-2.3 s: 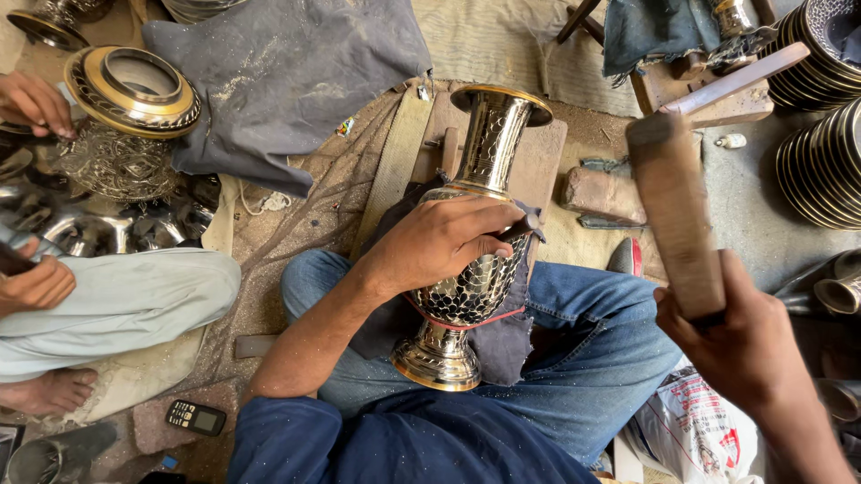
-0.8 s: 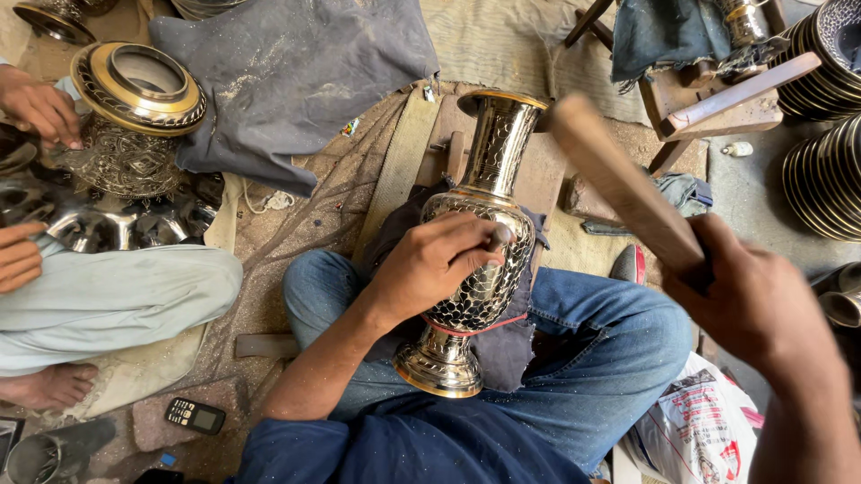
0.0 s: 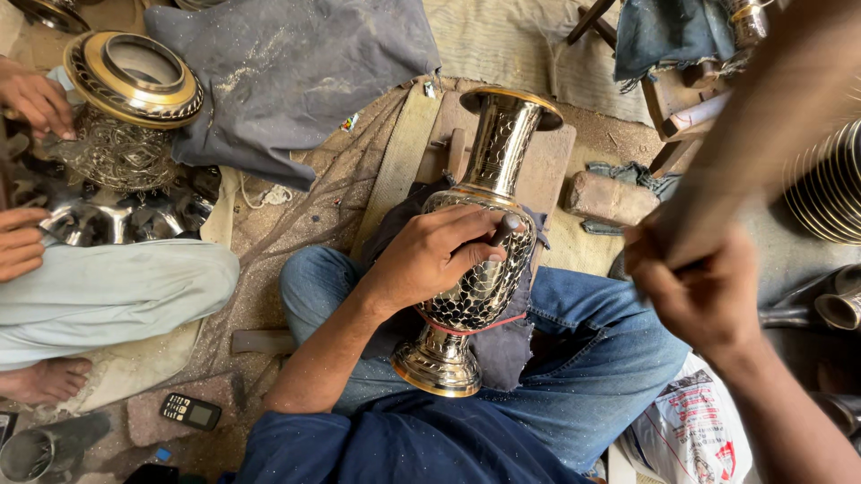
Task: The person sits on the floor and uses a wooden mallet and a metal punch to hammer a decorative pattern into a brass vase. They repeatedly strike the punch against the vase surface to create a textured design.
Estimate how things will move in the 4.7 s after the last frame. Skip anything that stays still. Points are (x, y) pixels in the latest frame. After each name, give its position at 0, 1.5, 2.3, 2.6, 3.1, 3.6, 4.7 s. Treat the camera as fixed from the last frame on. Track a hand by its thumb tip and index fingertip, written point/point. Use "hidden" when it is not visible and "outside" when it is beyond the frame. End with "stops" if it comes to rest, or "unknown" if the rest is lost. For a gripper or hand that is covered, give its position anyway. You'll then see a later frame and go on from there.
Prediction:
wooden mallet stick: (733, 161) (705, 212) (695, 231) (673, 245) (684, 258) (644, 279) (595, 248)
right hand: (631, 254)/(655, 219) (641, 272)/(664, 247) (687, 276)/(729, 255) (683, 293)/(725, 266) (694, 324)/(730, 300) (700, 351)/(721, 315) (617, 289)/(651, 255)

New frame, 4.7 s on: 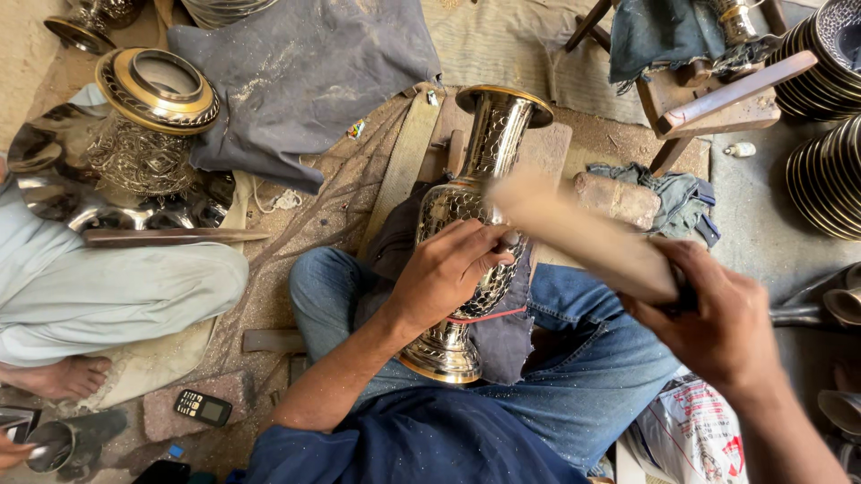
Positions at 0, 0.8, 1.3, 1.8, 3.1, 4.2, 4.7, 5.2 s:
wooden mallet stick: (599, 246) (599, 263) (586, 250) (731, 247) (683, 207) (578, 230) (721, 169) (665, 225)
right hand: (621, 287)/(654, 252) (641, 297)/(667, 278) (627, 276)/(649, 257) (655, 247)/(681, 221) (619, 270)/(637, 238) (611, 279)/(641, 248) (614, 272)/(625, 256) (623, 287)/(656, 252)

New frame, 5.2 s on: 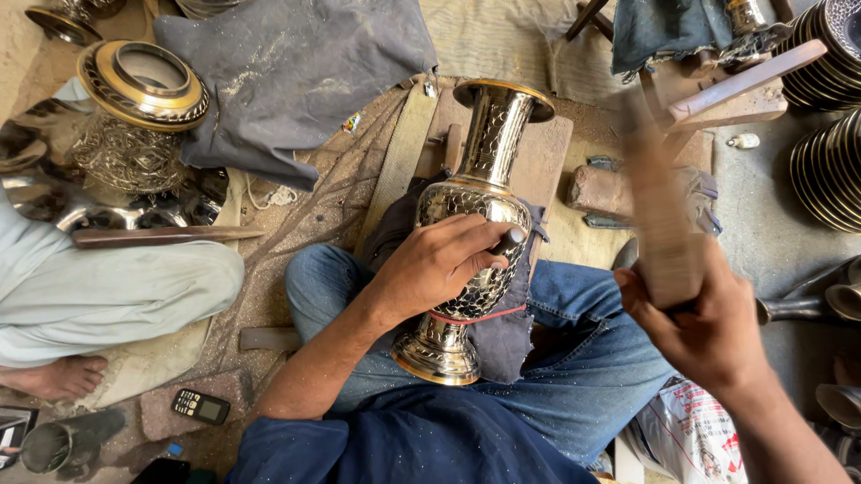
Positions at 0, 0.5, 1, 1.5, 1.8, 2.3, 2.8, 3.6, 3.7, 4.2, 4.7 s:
wooden mallet stick: (666, 222) (653, 237) (607, 264) (652, 285) (654, 294) (693, 300) (652, 307) (714, 247) (712, 238) (582, 231) (622, 207)
metal punch: (510, 239) (513, 244) (507, 250) (517, 246) (522, 251) (525, 253) (527, 255) (493, 235) (495, 238) (483, 241) (503, 238)
left hand: (502, 264)/(507, 231) (503, 269)/(510, 233) (505, 270)/(508, 241) (506, 271)/(513, 237) (508, 272)/(518, 236) (510, 276)/(525, 242) (507, 279)/(528, 242) (489, 260)/(502, 221) (490, 260)/(500, 222) (496, 263)/(493, 233) (493, 264)/(502, 223)
right hand: (623, 285)/(656, 249) (622, 314)/(651, 272) (653, 313)/(667, 284) (641, 328)/(663, 297) (648, 348)/(682, 309) (657, 365)/(680, 325) (648, 340)/(669, 304) (646, 313)/(673, 286) (654, 303)/(685, 278) (610, 264)/(630, 218) (615, 247)/(649, 213)

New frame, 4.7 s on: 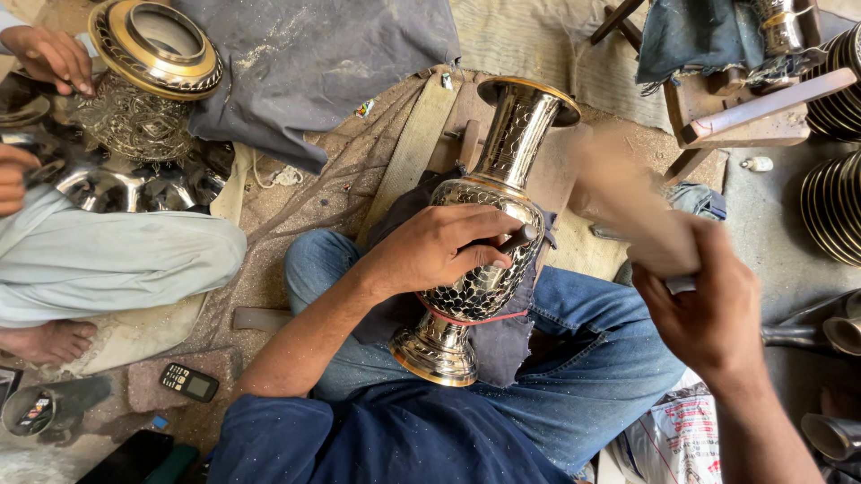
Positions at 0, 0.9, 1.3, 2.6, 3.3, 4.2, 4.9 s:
wooden mallet stick: (643, 215) (650, 278) (781, 305) (773, 200) (702, 314) (768, 335) (755, 269)
metal punch: (519, 237) (529, 244) (527, 247) (509, 227) (372, 187) (560, 222) (564, 223)
left hand: (507, 263)/(519, 222) (508, 261)/(528, 230) (509, 264)/(533, 231) (498, 254)/(510, 209) (388, 194)/(381, 169) (550, 245)/(572, 206) (550, 248)/(574, 209)
right hand: (632, 255)/(671, 224) (669, 322)/(695, 298) (676, 330)/(711, 305) (672, 280)/(731, 252) (668, 356)/(699, 351) (691, 323)/(739, 285) (685, 340)/(742, 309)

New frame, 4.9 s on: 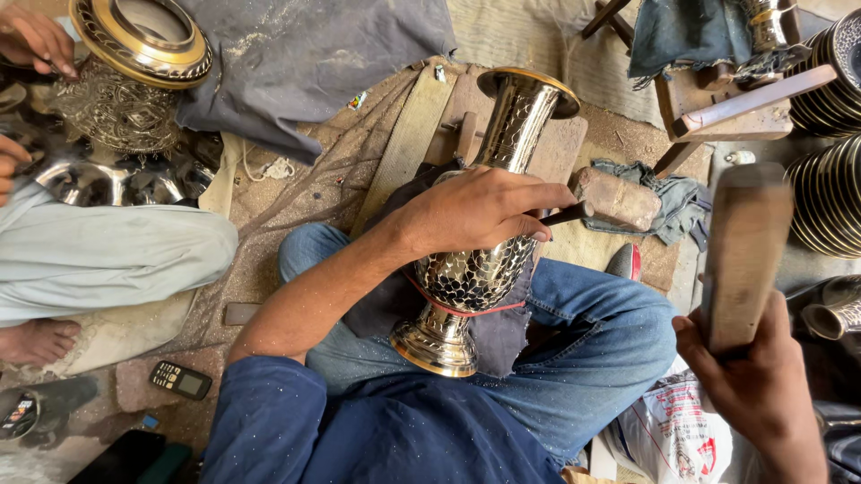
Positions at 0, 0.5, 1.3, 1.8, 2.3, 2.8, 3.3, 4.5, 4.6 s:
wooden mallet stick: (743, 262) (661, 277) (627, 294) (586, 295) (557, 305) (634, 359) (704, 283) (613, 250) (636, 255)
metal punch: (565, 215) (567, 220) (420, 153) (425, 162) (437, 202) (446, 196) (503, 210) (492, 236) (498, 231)
brass vase with honeycomb pattern: (482, 226) (482, 226) (482, 226) (479, 227) (487, 245) (482, 228) stops
left hand: (551, 239)/(575, 201) (550, 242)/(578, 206) (432, 167)/(437, 151) (433, 186)/(440, 167) (441, 224)/(442, 196) (467, 219)/(466, 185) (510, 236)/(517, 194) (508, 247)/(507, 216) (505, 249)/(508, 215)
right hand: (676, 330)/(730, 301) (677, 348)/(715, 302) (583, 325)/(591, 291) (541, 330)/(548, 301) (527, 327)/(536, 297) (540, 327)/(568, 305) (601, 311)/(615, 283) (670, 302)/(695, 251) (676, 307)/(698, 268)

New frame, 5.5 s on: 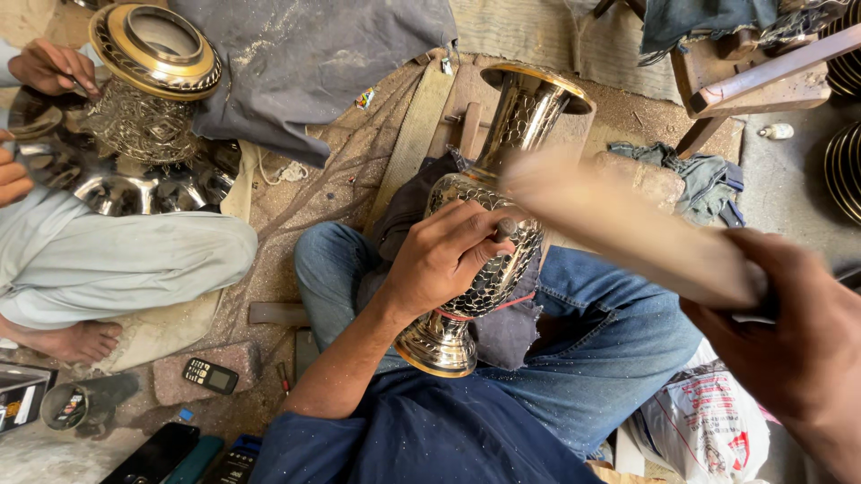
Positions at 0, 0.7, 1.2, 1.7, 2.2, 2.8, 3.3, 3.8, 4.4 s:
wooden mallet stick: (646, 235) (626, 250) (632, 270) (777, 237) (583, 269) (580, 256) (585, 277) (622, 248) (575, 276)
metal punch: (503, 230) (506, 236) (501, 246) (497, 255) (500, 255) (505, 255) (504, 255) (502, 254) hidden
left hand: (514, 248)/(520, 208) (515, 252)/(519, 220) (518, 260)/(509, 239) (501, 268)/(504, 243) (503, 267)/(507, 250) (503, 269)/(513, 237) (503, 275)/(514, 261) (504, 276)/(513, 245) (488, 265)/(494, 249)
right hand: (670, 292)/(726, 251) (672, 286)/(707, 249) (703, 335)/(723, 302) (673, 321)/(710, 298) (621, 320)/(628, 279) (637, 331)/(659, 279) (660, 348)/(677, 309) (660, 322)/(691, 272) (627, 316)/(646, 271)

